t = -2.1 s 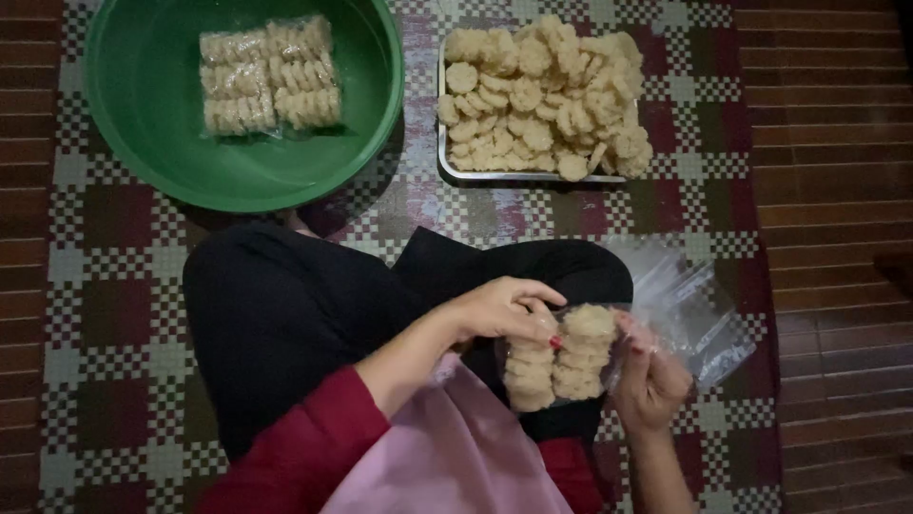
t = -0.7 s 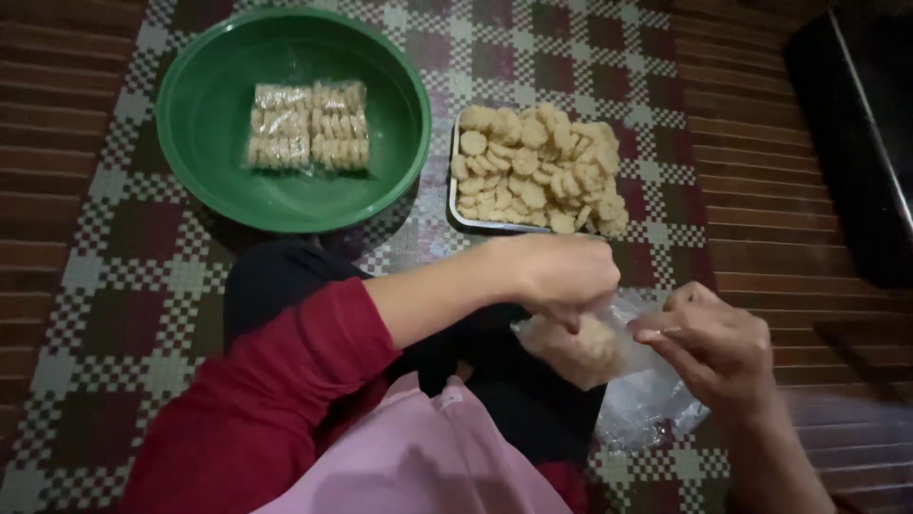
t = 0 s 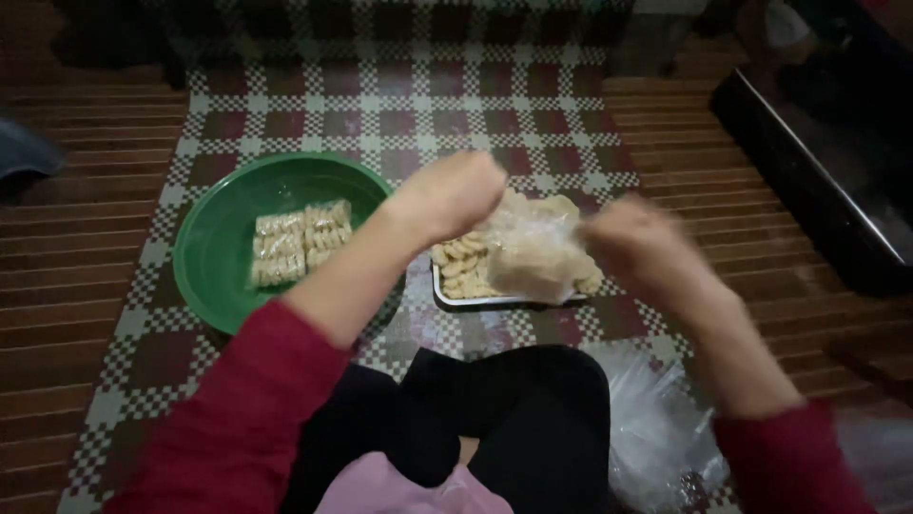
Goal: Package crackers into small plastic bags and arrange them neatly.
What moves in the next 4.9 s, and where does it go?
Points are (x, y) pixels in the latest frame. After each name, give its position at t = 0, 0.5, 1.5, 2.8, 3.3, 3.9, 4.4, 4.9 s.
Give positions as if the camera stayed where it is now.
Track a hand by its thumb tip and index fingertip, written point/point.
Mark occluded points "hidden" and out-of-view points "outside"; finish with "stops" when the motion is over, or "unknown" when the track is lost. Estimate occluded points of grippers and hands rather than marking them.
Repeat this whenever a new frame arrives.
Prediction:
clear plastic bag of crackers: (534, 254) (546, 247) (573, 370) (566, 398) (551, 378) (570, 398) (568, 396) (592, 394)
left hand: (484, 210)/(473, 209) (507, 221)/(504, 216) (562, 339)/(577, 323) (562, 366)/(559, 351) (533, 334)/(529, 336) (531, 366)/(527, 370) (521, 369)/(525, 369) (547, 393)/(547, 389)
right hand: (594, 232)/(600, 252) (628, 207)/(609, 210) (604, 247)/(593, 242) (566, 406)/(570, 400) (585, 409)/(586, 386) (638, 398)/(622, 407) (607, 435)/(602, 438) (594, 438)/(642, 413)

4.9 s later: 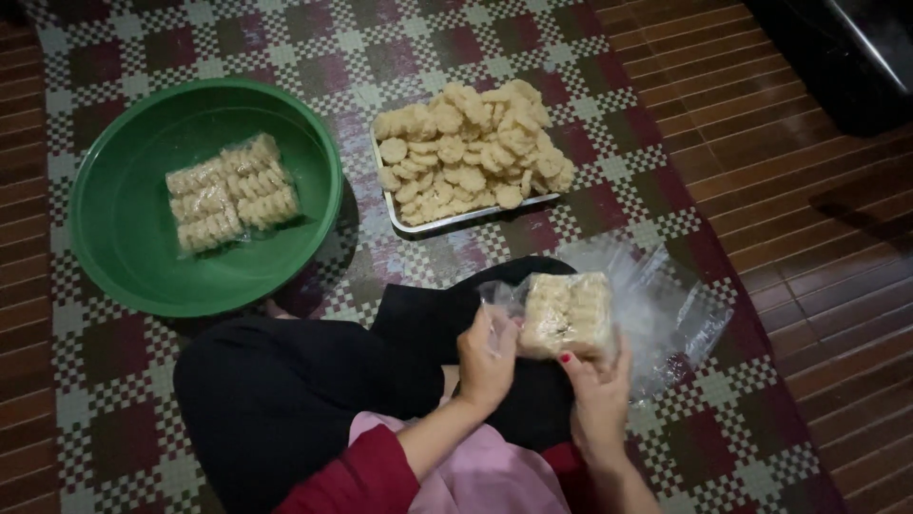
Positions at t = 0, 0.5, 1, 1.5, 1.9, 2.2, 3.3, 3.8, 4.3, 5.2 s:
clear plastic bag of crackers: (562, 317) (569, 328) (537, 336) (528, 328) (526, 325) (526, 321) (458, 304) (434, 270) (368, 223) (269, 158)
left hand: (512, 327)/(511, 323) (537, 394)/(537, 397) (532, 381)/(517, 359) (555, 381)/(550, 372) (554, 372)/(545, 377) (531, 381)/(487, 385) (443, 281)/(430, 308) (438, 233)/(430, 241) (316, 245)/(376, 241) (178, 156)/(256, 116)
right hand: (569, 361)/(618, 323) (547, 380)/(548, 367) (547, 399)/(547, 365) (554, 387)/(541, 372) (552, 392)/(539, 384) (584, 370)/(571, 373) (483, 328)/(462, 318) (425, 295)/(448, 289) (361, 276)/(341, 241) (479, 160)/(460, 139)

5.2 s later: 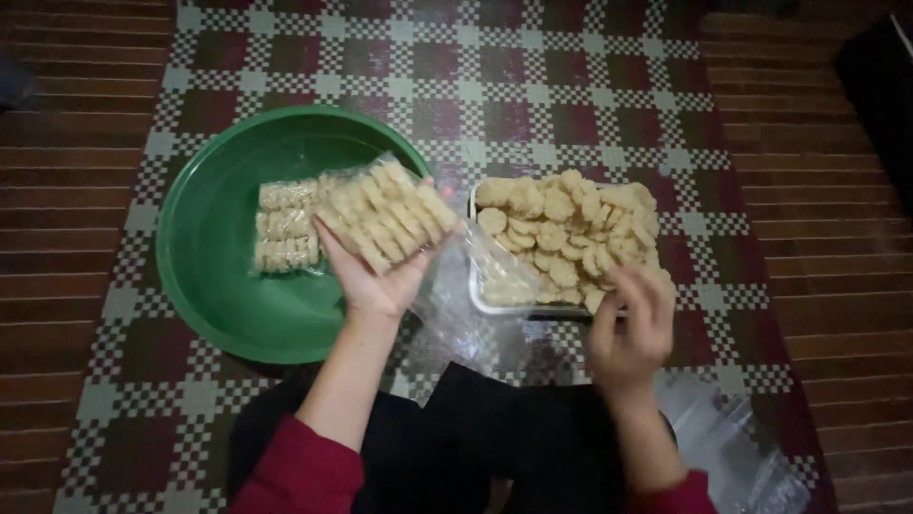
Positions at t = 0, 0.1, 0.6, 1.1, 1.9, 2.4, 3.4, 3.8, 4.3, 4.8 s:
clear plastic bag of crackers: (392, 220) (383, 212) (389, 203) (384, 198) (391, 219) (412, 228) (410, 234) (380, 218) (342, 208) (341, 212)
round pale cracker: hidden hidden hidden (566, 238) (470, 295) (447, 289) (418, 299) (397, 284) (368, 275) (370, 271)
left hand: (310, 204)/(389, 173) (308, 196)/(384, 167) (315, 195)/(388, 162) (307, 194)/(377, 157) (313, 225)/(371, 181) (336, 230)/(393, 193) (330, 230)/(409, 178) (303, 223)/(370, 161) (265, 223)/(331, 157) (258, 224)/(328, 153)
right hand: (618, 286)/(606, 262) (622, 260)/(622, 240) (554, 258)/(574, 231) (582, 240)/(582, 237) (495, 312)/(501, 291) (468, 322)/(452, 294) (445, 345)/(445, 313) (589, 245)/(579, 232) (485, 228)/(502, 216) (516, 225)/(529, 217)

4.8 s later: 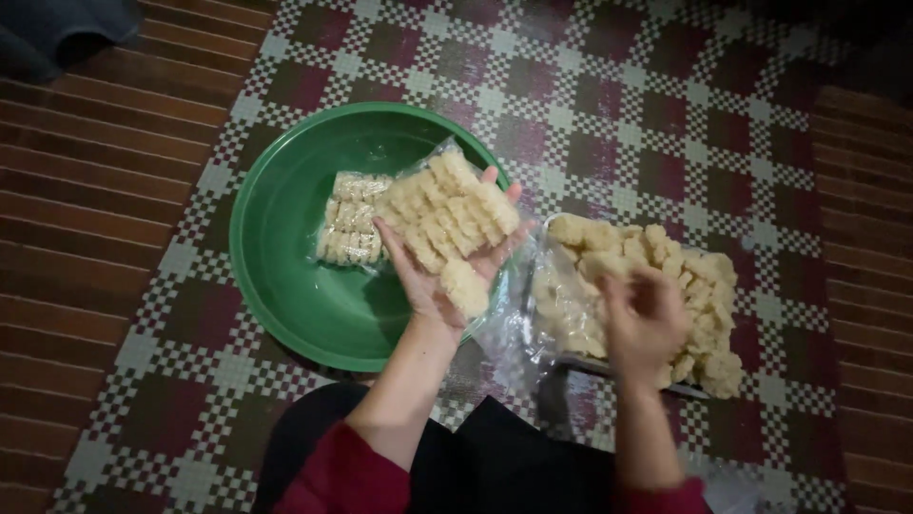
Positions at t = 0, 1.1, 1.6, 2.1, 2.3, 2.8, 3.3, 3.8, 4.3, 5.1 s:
clear plastic bag of crackers: (451, 223) (476, 240) (464, 233) (463, 226) (452, 219) (446, 220) (446, 221) (462, 241) (473, 239) (498, 243)
round pale cracker: (605, 268) (485, 308) (487, 295) (487, 289) (477, 281) (471, 280) (475, 280) hidden hidden hidden
round pale cracker: hidden hidden hidden hidden hidden hidden (637, 344) (511, 303) (512, 293) (532, 299)
left hand: (371, 216)/(453, 162) (396, 234)/(491, 182) (387, 226)/(465, 170) (384, 221)/(466, 164) (375, 222)/(449, 164) (366, 222)/(442, 164) (366, 222)/(444, 162) (385, 235)/(466, 179) (395, 234)/(475, 184) (417, 243)/(488, 203)
right hand: (610, 274)/(628, 269) (494, 344)/(507, 323) (676, 367)/(658, 360) (685, 305)/(691, 294) (617, 285)/(614, 269) (542, 286)/(558, 277) (642, 366)/(679, 347) (528, 312)/(531, 310) (492, 350)/(525, 293) (509, 340)/(549, 292)

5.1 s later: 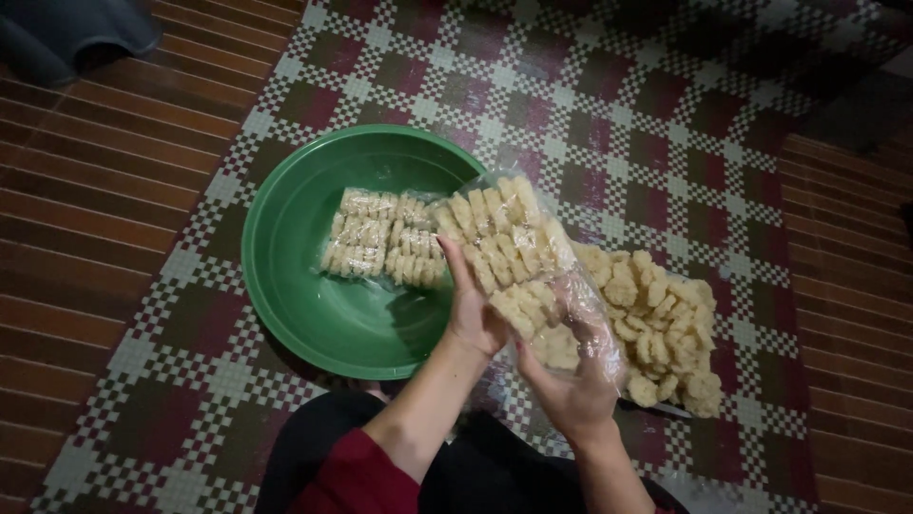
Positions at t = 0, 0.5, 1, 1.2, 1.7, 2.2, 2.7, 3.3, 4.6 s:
clear plastic bag of crackers: (508, 250) (504, 252) (471, 232) (478, 228) (477, 226) (473, 227) (482, 235) (498, 248) (477, 232)
round pale cracker: (542, 297) (540, 298) (508, 271) (511, 267) (512, 266) (509, 266) (518, 276) hidden hidden
round pale cracker: hidden hidden hidden hidden hidden (623, 346) (570, 319) (553, 299) (519, 268)
left hand: (437, 244)/(498, 215) (473, 249)/(529, 221) (439, 225)/(481, 185) (426, 212)/(492, 185) (429, 212)/(489, 183) (438, 223)/(477, 183) (448, 231)/(491, 190) (467, 243)/(527, 209) (422, 217)/(476, 189)
right hand: (519, 335)/(559, 289) (518, 344)/(560, 288) (676, 327)/(669, 321) (604, 308)/(604, 294) (569, 303)/(579, 286) (653, 359)/(652, 348) (573, 355)/(589, 329) (560, 333)/(570, 313) (569, 319)/(571, 305)

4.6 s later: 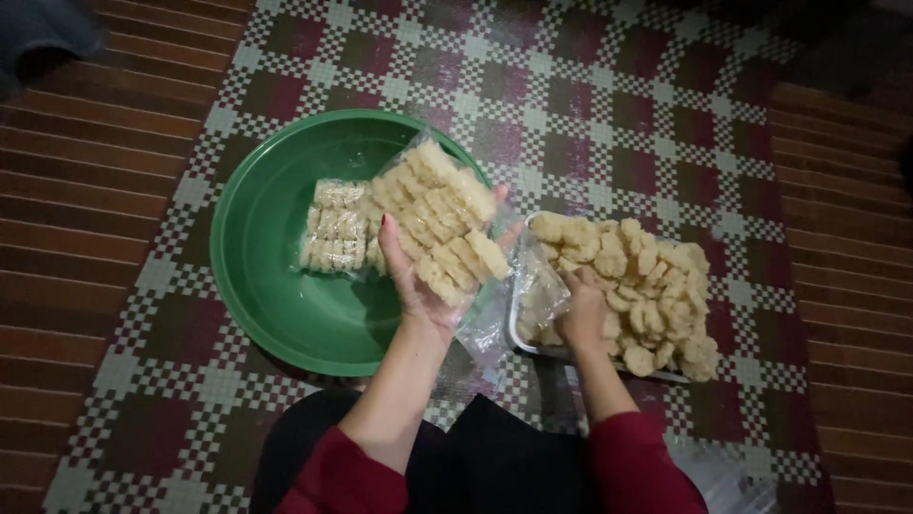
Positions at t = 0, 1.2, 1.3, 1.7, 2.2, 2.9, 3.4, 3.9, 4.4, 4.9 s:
clear plastic bag of crackers: (439, 220) (441, 222) (442, 220) (458, 224) (471, 235) (445, 234) (436, 227) (436, 226) (436, 233) (445, 235)
round pale cracker: (488, 254) (495, 261) (497, 261) (507, 271) hidden hidden hidden hidden hidden hidden
round pale cracker: hidden (543, 303) (543, 295) (529, 270) (523, 273) (500, 257) (492, 252) (491, 248) (497, 262) (506, 263)
round pale cracker: hidden hidden hidden hidden hidden hidden hidden (581, 330) (536, 314) (544, 291)
left hand: (375, 213)/(434, 172) (392, 219)/(448, 173) (396, 220)/(448, 173) (406, 227)/(479, 182) (422, 225)/(492, 184) (394, 220)/(462, 180) (370, 223)/(434, 176) (371, 219)/(434, 171) (380, 227)/(445, 176) (387, 228)/(461, 180)
right hand: (556, 292)/(557, 277) (570, 335)/(572, 309) (560, 330)/(565, 291) (541, 309)/(547, 286) (534, 311)/(535, 295) (664, 305)/(672, 287) (546, 310)/(559, 297) (601, 346)/(610, 339) (569, 353)/(565, 319) (557, 332)/(572, 296)

